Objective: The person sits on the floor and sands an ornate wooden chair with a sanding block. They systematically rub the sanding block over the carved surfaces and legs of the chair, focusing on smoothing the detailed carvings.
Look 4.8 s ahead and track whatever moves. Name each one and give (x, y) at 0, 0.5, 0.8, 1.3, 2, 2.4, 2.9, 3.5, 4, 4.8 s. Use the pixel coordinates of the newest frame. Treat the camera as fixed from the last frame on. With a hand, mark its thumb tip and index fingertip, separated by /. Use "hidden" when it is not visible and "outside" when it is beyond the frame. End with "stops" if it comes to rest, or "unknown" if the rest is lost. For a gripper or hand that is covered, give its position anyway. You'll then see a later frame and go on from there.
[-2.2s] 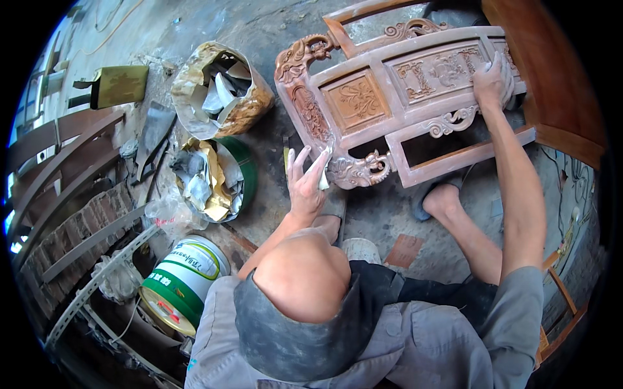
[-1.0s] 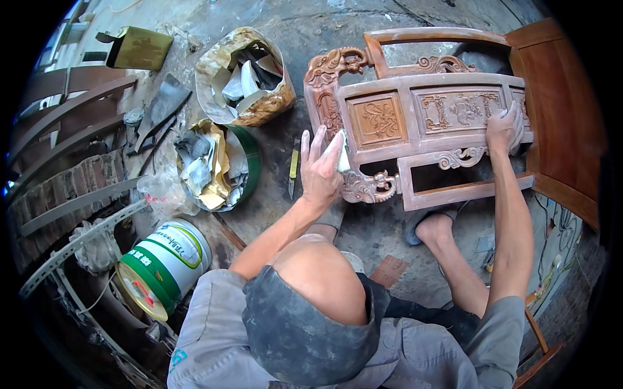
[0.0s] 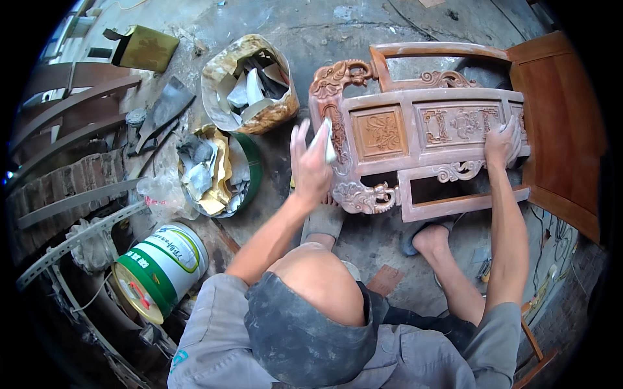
folded pale sandpaper pad: (329, 144) (332, 133) (331, 135) (320, 144) (323, 114) (316, 131) (344, 119) (371, 117) (355, 113) (360, 113)
left hand: (322, 154)/(327, 123) (324, 143)/(330, 111) (322, 144)/(332, 114) (314, 147)/(328, 118) (322, 128)/(321, 100) (320, 140)/(322, 112) (342, 129)/(356, 105) (358, 129)/(373, 106) (349, 124)/(360, 99) (355, 124)/(366, 99)

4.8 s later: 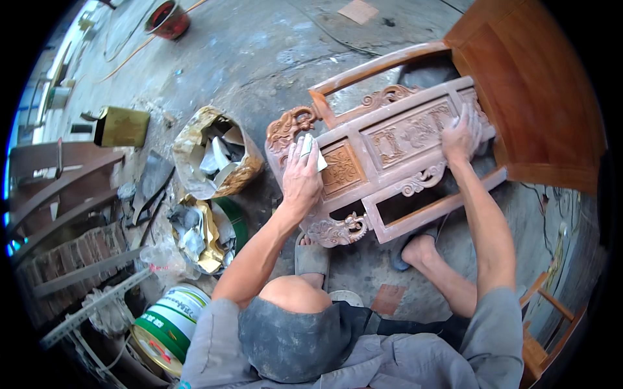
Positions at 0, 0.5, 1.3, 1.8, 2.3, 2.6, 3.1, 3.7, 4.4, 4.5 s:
folded pale sandpaper pad: (313, 154) (268, 129) (321, 205) (450, 252) (384, 275) (381, 287) (378, 301) (407, 241) (396, 211) (401, 217)
left hand: (312, 165)/(315, 139) (273, 132)/(277, 124) (313, 184)/(312, 190) (409, 202)/(391, 195) (383, 261)/(389, 252) (381, 276)/(378, 271) (370, 279)/(368, 279) (380, 353)/(396, 342) (355, 376)/(364, 358) (355, 377)/(365, 358)
right hand: (450, 117)/(463, 103) (449, 116)/(460, 101) (355, 214)/(340, 193) (446, 266)/(452, 252) (416, 279)/(398, 259) (411, 274)/(392, 257) (378, 313)/(382, 265) (405, 243)/(407, 220) (395, 206)/(390, 185) (398, 211)/(394, 192)

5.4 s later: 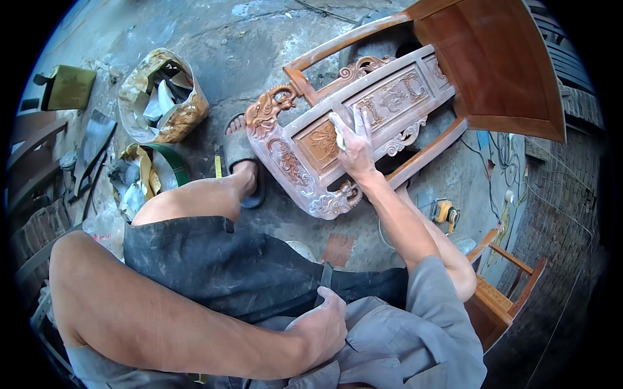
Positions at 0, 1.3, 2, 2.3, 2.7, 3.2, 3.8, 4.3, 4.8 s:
folded pale sandpaper pad: (339, 134) (307, 164) (303, 158) (303, 157) (342, 166) (361, 165) (367, 155) (328, 184) (333, 160)
left hand: (280, 318)/(311, 297) (277, 326)/(286, 304) (322, 330)/(321, 312) (322, 329)/(322, 309) (313, 320)/(317, 297) (325, 316)/(330, 293) (316, 315)/(325, 290) (315, 324)/(325, 298) (301, 333)/(317, 310)
right hand: (343, 137)/(336, 117) (310, 168)/(302, 147) (308, 161)/(300, 140) (309, 165)/(301, 141) (345, 171)/(329, 157) (357, 169)/(345, 158) (357, 166)/(350, 155) (337, 183)/(328, 170) (329, 168)/(348, 151)

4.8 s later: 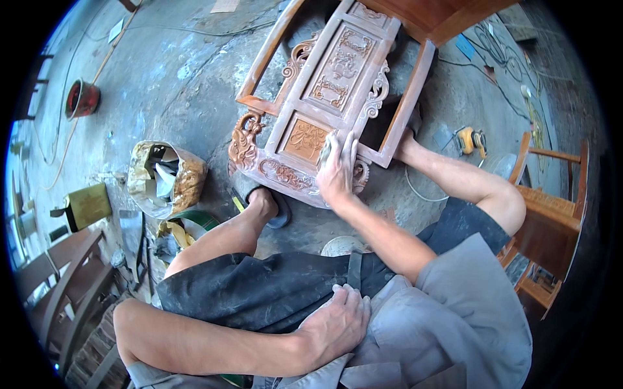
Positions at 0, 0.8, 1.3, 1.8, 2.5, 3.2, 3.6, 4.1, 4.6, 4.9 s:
folded pale sandpaper pad: (326, 152) (335, 142) (306, 128) (317, 137) (312, 134) (318, 142) (314, 138) (323, 141) (316, 148) (303, 159)
right hand: (327, 160)/(334, 136) (336, 142)/(325, 124) (317, 130)/(303, 113) (321, 139)/(308, 125) (316, 139)/(300, 128) (323, 147)/(303, 131) (324, 142)/(307, 126) (324, 144)/(303, 134) (319, 161)/(297, 142) (312, 162)/(292, 148)

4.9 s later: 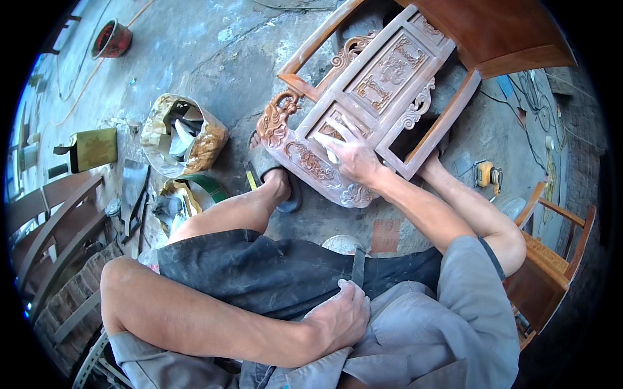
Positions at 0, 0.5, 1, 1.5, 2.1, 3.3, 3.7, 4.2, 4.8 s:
folded pale sandpaper pad: (329, 151) (326, 157) (340, 169) (360, 160) (354, 168) (356, 157) (345, 166) (337, 168) (326, 119)
right hand: (337, 155)/(321, 137) (333, 163)/(321, 140) (344, 170)/(335, 147) (356, 166)/(352, 148) (351, 172)/(344, 153) (360, 161)/(351, 142) (350, 172)/(340, 150) (342, 171)/(330, 150) (334, 124)/(318, 105)

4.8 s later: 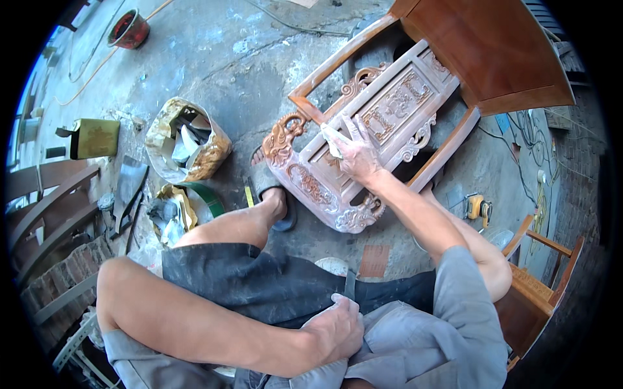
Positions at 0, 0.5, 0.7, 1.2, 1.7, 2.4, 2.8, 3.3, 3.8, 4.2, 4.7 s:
folded pale sandpaper pad: (332, 144) (361, 101) (336, 125) (331, 131) (319, 123) (334, 141) (342, 142) (327, 154) (309, 121) (313, 124) (320, 137)
left hand: (344, 336)/(346, 319) (240, 124)/(245, 113) (251, 168)/(254, 161) (294, 154)/(293, 143) (291, 159)/(290, 147) (287, 158)/(286, 148) (291, 164)/(287, 148) stops
right hand: (339, 149)/(325, 130) (357, 117)/(357, 89) (339, 137)/(331, 111) (338, 143)/(325, 121) (326, 137)/(313, 111) (341, 150)/(326, 130) (346, 152)/(331, 134) (333, 164)/(317, 148) (314, 131)/(301, 113) (319, 134)/(305, 117) (322, 144)/(310, 128)

